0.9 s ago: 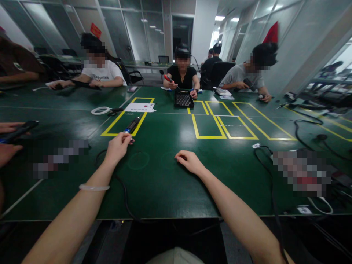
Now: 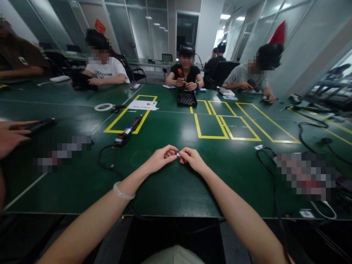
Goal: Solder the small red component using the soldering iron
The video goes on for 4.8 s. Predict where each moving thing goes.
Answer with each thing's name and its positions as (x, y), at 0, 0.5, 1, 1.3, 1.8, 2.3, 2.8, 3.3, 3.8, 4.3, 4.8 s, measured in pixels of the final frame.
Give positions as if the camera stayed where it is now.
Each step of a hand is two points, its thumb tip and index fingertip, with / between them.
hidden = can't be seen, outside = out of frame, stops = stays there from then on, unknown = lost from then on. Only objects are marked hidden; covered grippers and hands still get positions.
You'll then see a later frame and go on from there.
black corded soldering iron with blue label: (128, 130) (128, 130) (128, 130) (128, 130) (128, 131) (141, 130) (171, 138) (181, 144) (181, 143) (183, 141) (157, 130)
small red component: (178, 155) (177, 154) (177, 154) (178, 153) (177, 153) (176, 154) (176, 154) (176, 154) (175, 153) (173, 152) (149, 141)
left hand: (177, 156)/(178, 152) (176, 155)/(177, 154) (176, 156)/(177, 154) (162, 144)/(161, 137) (128, 142)/(120, 138) (140, 143)/(134, 137) (166, 154)/(165, 146) (174, 160)/(175, 150) (175, 159)/(174, 150) (174, 155)/(172, 148) (150, 143)/(146, 138)
right hand: (179, 152)/(180, 157) (178, 156)/(179, 153) (178, 155)/(178, 154) (179, 154)/(181, 153) (178, 155)/(181, 153) (177, 157)/(180, 155) (177, 156)/(178, 155) (176, 156)/(178, 154) (178, 155)/(176, 155) (181, 154)/(178, 150) (183, 154)/(179, 153)

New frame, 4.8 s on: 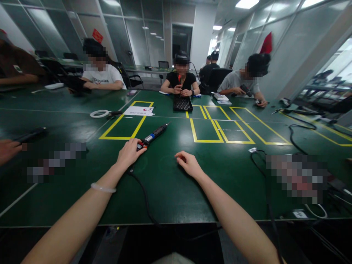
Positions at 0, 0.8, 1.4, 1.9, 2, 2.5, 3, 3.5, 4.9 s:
black corded soldering iron with blue label: (152, 136) (120, 135) (120, 135) (120, 135) (120, 135) (120, 135) (120, 135) (121, 135) (168, 145)
small red component: (145, 147) (116, 145) (138, 150) (160, 155) (167, 159) (173, 159) stops
left hand: (146, 149)/(142, 144) (118, 146)/(114, 142) (117, 144)/(114, 143) (162, 148)/(165, 141) (171, 153)/(173, 146) (171, 157)/(174, 154) (171, 161)/(172, 158) (125, 144)/(115, 137) (161, 161)/(160, 151)

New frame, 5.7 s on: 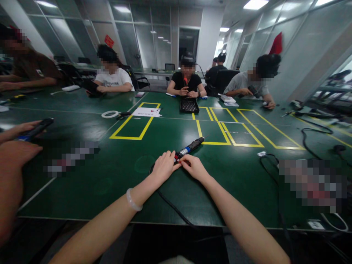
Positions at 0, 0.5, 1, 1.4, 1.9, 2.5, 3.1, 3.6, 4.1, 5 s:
black corded soldering iron with blue label: (186, 150) (173, 146) (138, 136) (135, 134) (135, 136) (135, 136) (135, 136) (135, 136) (135, 136) (157, 141)
small red component: (179, 161) (164, 155) (133, 145) (131, 145) (150, 152) (177, 162) stops
left hand: (180, 164)/(175, 155) (166, 157)/(162, 150) (135, 147)/(127, 144) (133, 146)/(128, 141) (140, 141)/(139, 141) (179, 158)/(182, 155) (179, 162)/(180, 161) stops

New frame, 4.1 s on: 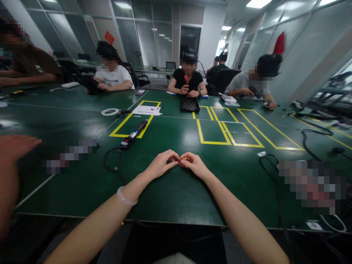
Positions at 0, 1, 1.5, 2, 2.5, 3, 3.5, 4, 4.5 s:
black corded soldering iron with blue label: (134, 134) (157, 139) (168, 141) (181, 149) (182, 149) (184, 149) (180, 147) (152, 137) (137, 134)
small red component: (179, 161) (178, 160) (177, 160) (177, 160) (176, 160) (176, 159) (171, 156) (144, 146) hidden

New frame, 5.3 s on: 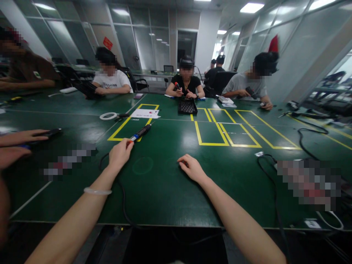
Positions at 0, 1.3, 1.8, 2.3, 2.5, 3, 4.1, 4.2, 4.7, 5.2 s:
black corded soldering iron with blue label: (135, 137) (135, 137) (135, 137) (134, 137) (135, 138) (155, 141) (181, 151) (181, 151) (181, 150) (158, 141)
small red component: hidden (177, 160) (178, 159) (177, 160) (177, 160) (176, 160) (175, 162) (175, 162) (174, 161) (151, 151)
left hand: (135, 143)/(134, 143) (176, 161)/(177, 160) (167, 155)/(170, 154) (131, 149)/(123, 145) (132, 150)/(126, 144) (150, 155)/(147, 146) (173, 168)/(173, 155) (175, 167)/(173, 156) (175, 163)/(170, 154) (153, 153)/(147, 147)

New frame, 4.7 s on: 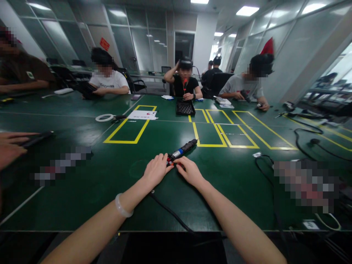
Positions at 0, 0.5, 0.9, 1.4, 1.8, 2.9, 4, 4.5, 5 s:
black corded soldering iron with blue label: (179, 153) (155, 144) (131, 140) (130, 139) (128, 139) (128, 139) (128, 139) (132, 141) (161, 148)
small red component: (172, 164) (148, 154) (125, 150) hidden hidden (174, 163) stops
left hand: (173, 166)/(168, 156) (151, 155)/(144, 149) (129, 151)/(121, 147) (126, 150)/(122, 147) (128, 145)/(126, 144) (175, 164)/(177, 163) (127, 148)/(116, 141) (131, 153)/(124, 148) (158, 162)/(154, 153)

